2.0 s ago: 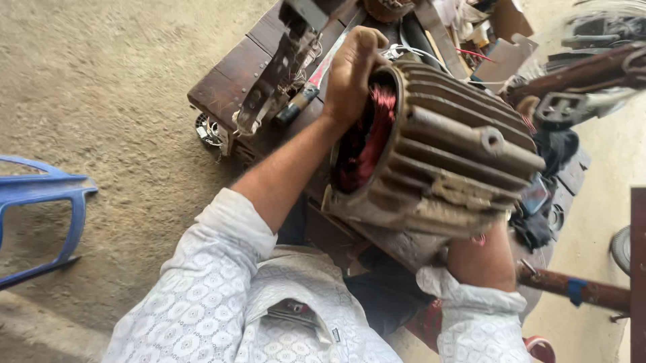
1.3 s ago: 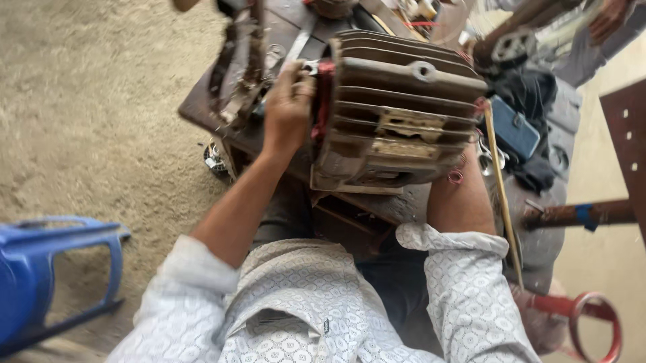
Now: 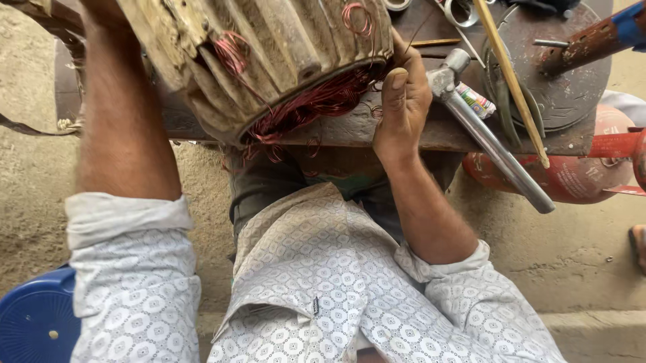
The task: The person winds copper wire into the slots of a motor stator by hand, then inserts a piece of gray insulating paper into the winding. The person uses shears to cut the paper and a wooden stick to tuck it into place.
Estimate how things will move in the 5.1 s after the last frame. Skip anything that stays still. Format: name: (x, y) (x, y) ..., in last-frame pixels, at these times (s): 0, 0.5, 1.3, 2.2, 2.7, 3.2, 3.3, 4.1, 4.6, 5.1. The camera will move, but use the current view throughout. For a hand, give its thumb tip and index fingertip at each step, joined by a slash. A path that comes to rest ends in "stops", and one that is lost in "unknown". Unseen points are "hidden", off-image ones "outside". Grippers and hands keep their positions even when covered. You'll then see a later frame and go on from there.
finned metal motor stator: (264, 55) (244, 46) stops
red copper winding wire: (308, 104) (308, 104) (304, 118) (311, 106) (318, 100) (313, 99) (314, 100) (305, 100) (296, 103) (298, 98)
right hand: (410, 71)/(399, 24) (370, 110)/(376, 106) (324, 116)/(317, 109) (321, 131)/(321, 117) (376, 88)/(390, 67) (396, 68)/(404, 51) (397, 71)/(407, 63) (398, 110)/(397, 100) (372, 128)/(371, 115) (387, 90)/(383, 90)

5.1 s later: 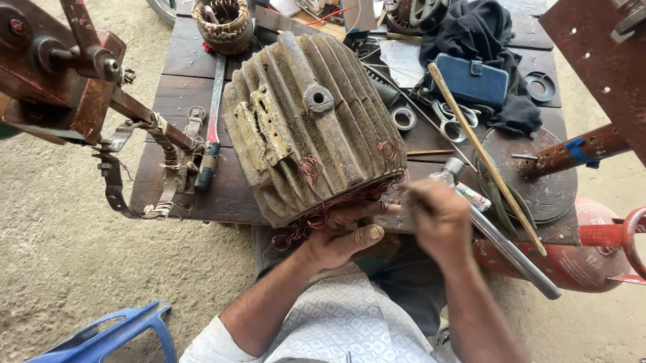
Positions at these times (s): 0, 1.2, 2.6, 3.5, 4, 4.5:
left hand: (378, 232)/(395, 209) (387, 251)/(390, 212) (373, 230)/(379, 213) (349, 224)/(365, 216) (360, 237)/(361, 213) (360, 235)/(367, 201)
right hand: (408, 196)/(405, 196) (381, 239)/(393, 225) (382, 198)/(388, 196) (366, 224)/(376, 215) (366, 223)/(380, 216) (379, 212)/(389, 206)

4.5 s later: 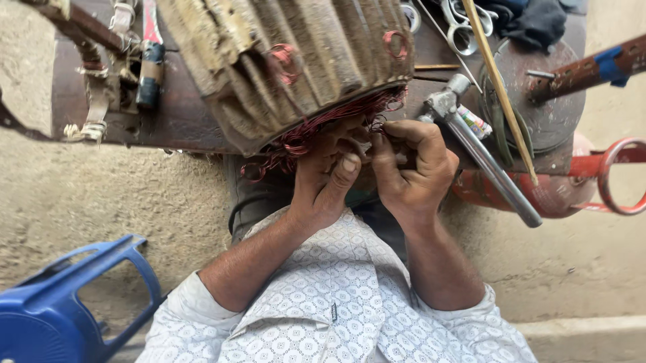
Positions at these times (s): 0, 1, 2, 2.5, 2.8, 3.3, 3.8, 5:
red copper winding wire: (333, 117) (326, 124) (320, 125) (313, 119) (315, 121) (319, 128) (314, 122) (338, 118)
left hand: (350, 160)/(359, 120) (352, 198)/(336, 144) (346, 175)/(334, 122) (320, 197)/(315, 186) (326, 208)/(322, 193) (323, 201)/(322, 186) (257, 173)/(253, 170) (345, 142)/(342, 141)
right hand: (373, 133)/(386, 126) (401, 129)/(412, 115) (346, 136)/(392, 81) (323, 167)/(336, 136) (320, 169)/(330, 155) (354, 156)/(366, 140) (351, 160)/(369, 155) (412, 121)/(417, 105)

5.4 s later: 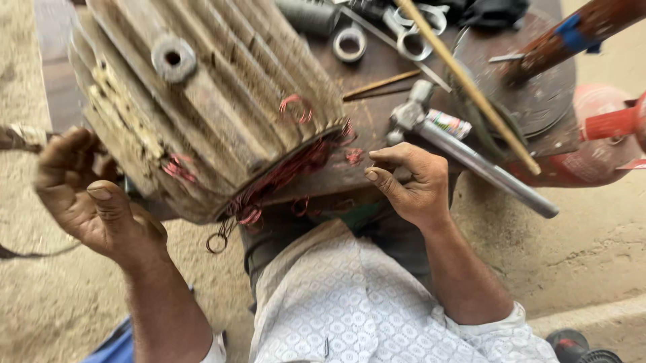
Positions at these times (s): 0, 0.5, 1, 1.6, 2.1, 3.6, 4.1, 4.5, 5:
finned metal motor stator: (207, 101) (204, 113) (219, 165) (215, 138) (209, 121) hidden hidden (168, 40) (168, 40)
left hand: (105, 193)/(68, 153) (161, 183)/(126, 166) (164, 181)/(136, 160) (169, 193)/(129, 166) (168, 196)/(154, 173) unknown
right hand: (363, 162)/(371, 147) (379, 137)/(391, 126) unknown

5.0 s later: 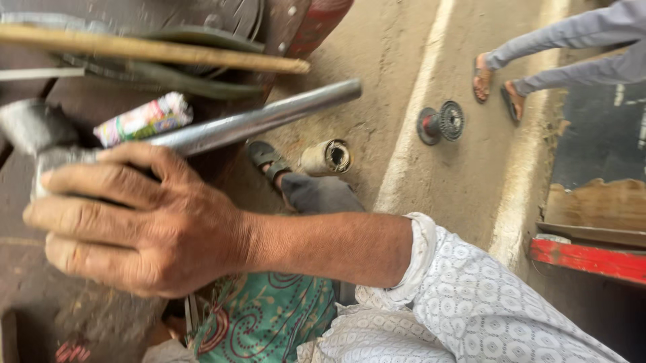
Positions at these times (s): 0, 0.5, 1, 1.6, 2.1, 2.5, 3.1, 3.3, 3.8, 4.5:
rolled gray insulating paper: hidden hidden hidden (257, 286) (245, 275) (253, 311) (285, 354) (273, 342) (272, 296) (247, 321)
long wooden stick: (141, 50) (141, 50) (141, 50) (141, 50) (141, 50) (141, 50) (141, 50) (141, 50) (141, 50) (11, 86)
left hand: (151, 212)/(148, 215) (133, 216)/(128, 220) (145, 249)/(140, 252) (269, 338)/(262, 328) (264, 333)/(248, 329) outside/(246, 360) outside outside outside/(213, 354) outside
right hand: (66, 265)/(60, 257) (74, 255)/(47, 243) (56, 262)/(27, 246) (69, 260)/(45, 254) (96, 260)/(67, 249) (123, 261)/(108, 258) (324, 335)/(228, 304) (326, 316)/(245, 290) (301, 305)/(232, 319) (79, 217)/(13, 220)

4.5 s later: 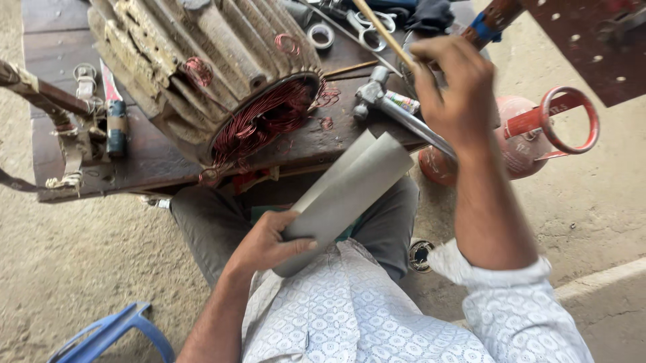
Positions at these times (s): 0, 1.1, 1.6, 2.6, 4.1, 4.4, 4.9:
rolled gray insulating paper: (343, 202) (356, 164) (373, 105) (378, 105) (380, 113) stops
large steel shears: (365, 24) (368, 24) (519, 112) (398, 194) (380, 191) (377, 194) (383, 171)
long wooden stick: (402, 55) hidden (451, 77) stops
left hand: (315, 247)/(311, 230) (325, 228)/(330, 216) (355, 145)/(361, 141) (364, 122)/(346, 85) (362, 151)/(345, 108) (364, 112)/(352, 86) (364, 120)/(348, 83)
right hand: (403, 79)/(402, 64) (385, 48)/(393, 31) (487, 153)/(497, 142) (408, 240)/(394, 233) (379, 230)/(365, 233) (381, 231)/(368, 241) (388, 212)/(361, 215)

